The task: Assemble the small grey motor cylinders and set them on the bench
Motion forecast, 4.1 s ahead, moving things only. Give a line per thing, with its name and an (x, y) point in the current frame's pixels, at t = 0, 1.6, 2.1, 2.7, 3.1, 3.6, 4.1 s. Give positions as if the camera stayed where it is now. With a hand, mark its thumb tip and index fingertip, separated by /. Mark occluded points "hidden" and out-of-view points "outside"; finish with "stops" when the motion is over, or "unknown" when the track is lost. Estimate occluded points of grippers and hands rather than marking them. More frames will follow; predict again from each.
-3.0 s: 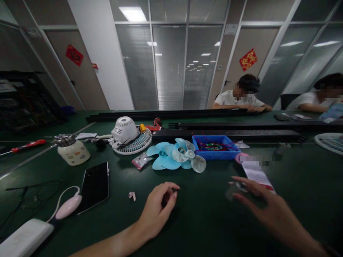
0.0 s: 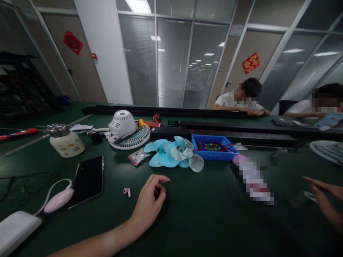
small grey motor cylinder: (304, 199) (319, 204) (195, 206) (195, 207) (192, 204) (225, 221) outside
tiny dark metal ring: hidden hidden hidden hidden (179, 200) (192, 210) (202, 229)
left hand: (128, 190)/(134, 182) (129, 189)/(134, 183) (141, 199)/(148, 190) (156, 197)/(159, 195) (142, 200)/(146, 197) (143, 208)/(146, 203) (140, 215)/(143, 207)

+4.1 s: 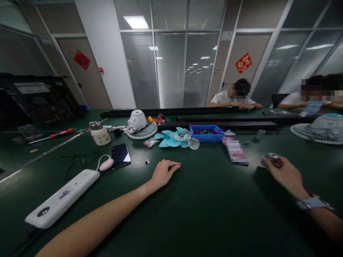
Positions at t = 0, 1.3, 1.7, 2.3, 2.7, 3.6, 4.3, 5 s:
small grey motor cylinder: (270, 161) (270, 165) (270, 165) (270, 165) (273, 166) (183, 168) (198, 162) (269, 168)
left hand: (144, 166)/(146, 164) (137, 161)/(139, 159) (137, 162)/(139, 160) (137, 162)/(140, 160) (138, 163)/(140, 160) (147, 161)/(148, 159) (141, 166)/(142, 163) (133, 160)/(138, 158)
right hand: (230, 158)/(235, 160) (225, 150)/(224, 147) (242, 156)/(245, 154) (241, 156)/(242, 155) (229, 161)/(237, 158) (144, 172)/(145, 165) (164, 161)/(164, 155) (218, 158)/(235, 146)

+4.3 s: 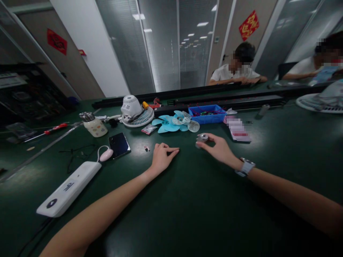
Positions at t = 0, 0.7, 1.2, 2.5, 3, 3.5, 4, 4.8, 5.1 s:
small grey motor cylinder: (202, 140) (277, 140) (277, 140) (277, 140) (277, 140) (277, 141) (275, 140) (272, 138) (272, 138)
left hand: (142, 149)/(143, 147) (133, 144)/(138, 142) (132, 145)/(137, 142) (134, 145)/(138, 143) stops
right hand: (165, 143)/(165, 136) (222, 134)/(241, 120) (142, 162)/(137, 151) (243, 131)/(244, 129) (244, 132)/(244, 129) (236, 135)/(241, 129) unknown

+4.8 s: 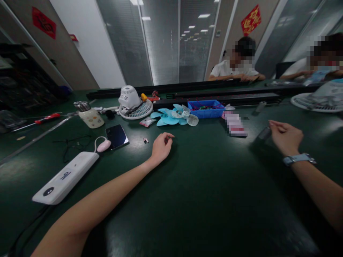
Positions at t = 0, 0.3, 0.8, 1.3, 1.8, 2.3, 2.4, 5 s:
small grey motor cylinder: (265, 133) (265, 133) (266, 127) (190, 145) (189, 146) (189, 146) (188, 146) hidden
left hand: (135, 139)/(139, 137) (135, 139)/(138, 137) (139, 138)/(140, 134) (149, 142)/(150, 136) (152, 139)/(152, 137) (141, 143)/(141, 142) (141, 143)/(141, 142) (134, 137)/(136, 140)
right hand: (239, 124)/(239, 121) (239, 126)/(239, 123) (221, 127)/(228, 118) (150, 147)/(150, 130) (149, 150)/(148, 143) stops

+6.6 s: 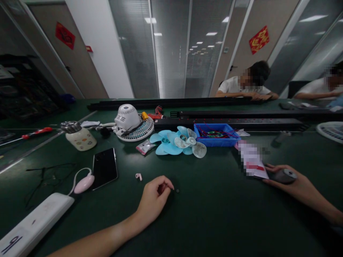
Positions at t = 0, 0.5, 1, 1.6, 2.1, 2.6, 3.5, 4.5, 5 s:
small grey motor cylinder: (283, 176) (281, 177) (288, 180) (288, 180) (288, 180) (288, 180) (286, 194) (206, 205) (239, 188)
left hand: (133, 187)/(137, 191) (133, 188)/(137, 190) (132, 186)/(134, 180) (132, 185)/(134, 177) (132, 185)/(134, 179) (133, 184)/(133, 178) (136, 186)/(136, 179) (149, 187)/(152, 182) (145, 191)/(147, 181)
right hand: (234, 178)/(238, 169) (245, 182)/(244, 171) (243, 190)/(260, 167) (143, 195)/(138, 185) unknown

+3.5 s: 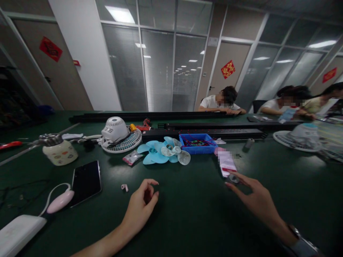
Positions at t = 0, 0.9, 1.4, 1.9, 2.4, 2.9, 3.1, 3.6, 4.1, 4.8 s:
small grey motor cylinder: (232, 181) (177, 195) (201, 180) (256, 178) (256, 178) (256, 178) (256, 178) (256, 178) (256, 178) (184, 206)
left hand: (122, 192)/(122, 186) (134, 190)/(137, 186) (131, 196)/(133, 187) (118, 185)/(123, 183) (116, 188)/(120, 192) (118, 188)/(122, 191) (118, 188)/(122, 191) (119, 188)/(123, 191) (120, 189)/(124, 192) (135, 208)/(139, 193)
right hand: (196, 184)/(199, 172) (139, 210)/(140, 194) (172, 187)/(172, 175) (219, 179)/(229, 168) (126, 206)/(125, 199) (227, 174)/(225, 171) (230, 176)/(229, 174) (229, 173)/(227, 171) (227, 176)/(227, 170) (142, 217)/(140, 199)

